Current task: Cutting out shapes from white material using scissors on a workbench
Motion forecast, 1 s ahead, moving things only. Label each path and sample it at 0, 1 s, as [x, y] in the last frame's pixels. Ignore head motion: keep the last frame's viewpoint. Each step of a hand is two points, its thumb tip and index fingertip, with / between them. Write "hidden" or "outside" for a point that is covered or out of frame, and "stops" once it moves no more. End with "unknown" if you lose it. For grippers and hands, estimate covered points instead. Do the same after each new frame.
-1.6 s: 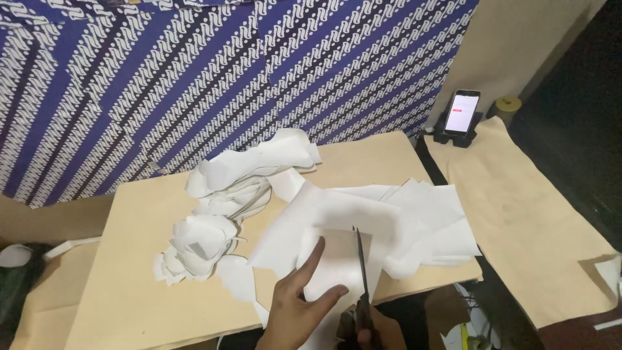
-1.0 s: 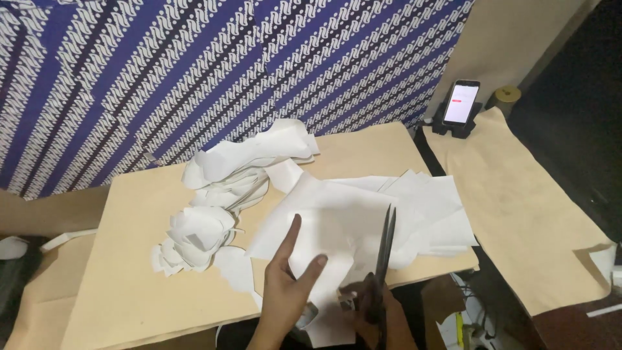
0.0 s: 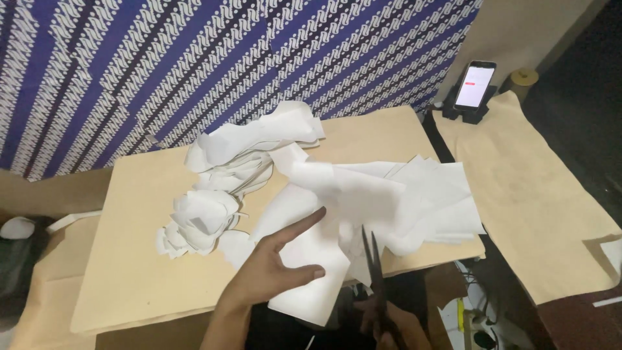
large black scissors: [377, 287] [369, 302]
right hand: [380, 320]/[357, 302] [371, 303]/[364, 325]

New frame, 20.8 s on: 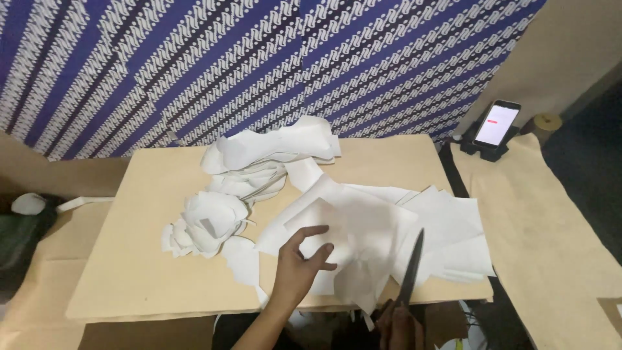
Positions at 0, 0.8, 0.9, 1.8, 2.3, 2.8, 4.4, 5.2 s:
large black scissors: [406, 287] [412, 296] [412, 295] [429, 313] [412, 312] [400, 309] [374, 339] [360, 322]
long white cut-out piece: [319, 238] [238, 157] stops
wide white sheet with scalloped edge: [355, 228] [355, 228] [355, 228] [355, 228] [355, 228] [355, 228] [364, 225] [366, 223]
left hand: [332, 245]/[330, 229] [245, 173]/[238, 161] [260, 209]/[253, 194] [345, 318]/[359, 305] [290, 344]/[294, 330] [336, 341]/[333, 334] [337, 269]/[347, 263] [333, 286]/[341, 276]
right hand: [387, 312]/[372, 316] [397, 306]/[387, 326] [404, 307]/[386, 330] [414, 328]/[417, 331] [400, 329]/[402, 325] [388, 323]/[393, 330] outside [352, 337]/outside

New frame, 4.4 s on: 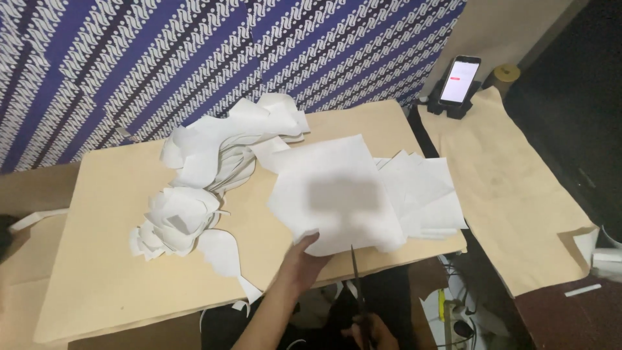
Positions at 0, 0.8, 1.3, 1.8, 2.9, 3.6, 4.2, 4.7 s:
large black scissors: [361, 301] [347, 288] [346, 284] [347, 285] [346, 289] [345, 285] stops
left hand: [317, 242]/[326, 234] [316, 258]/[323, 248] [291, 252]/[315, 264] [286, 279]/[323, 273] [332, 257]/[319, 248] [329, 258]/[313, 243] [324, 256]/[313, 248] [329, 261]/[314, 246]
right hand: [353, 320]/[353, 323] [341, 303]/[339, 332] [341, 292]/[336, 300] [342, 292]/[336, 296] [339, 295]/[337, 311] [337, 294]/[332, 302] [341, 287]/[330, 307] [337, 291]/[333, 307]

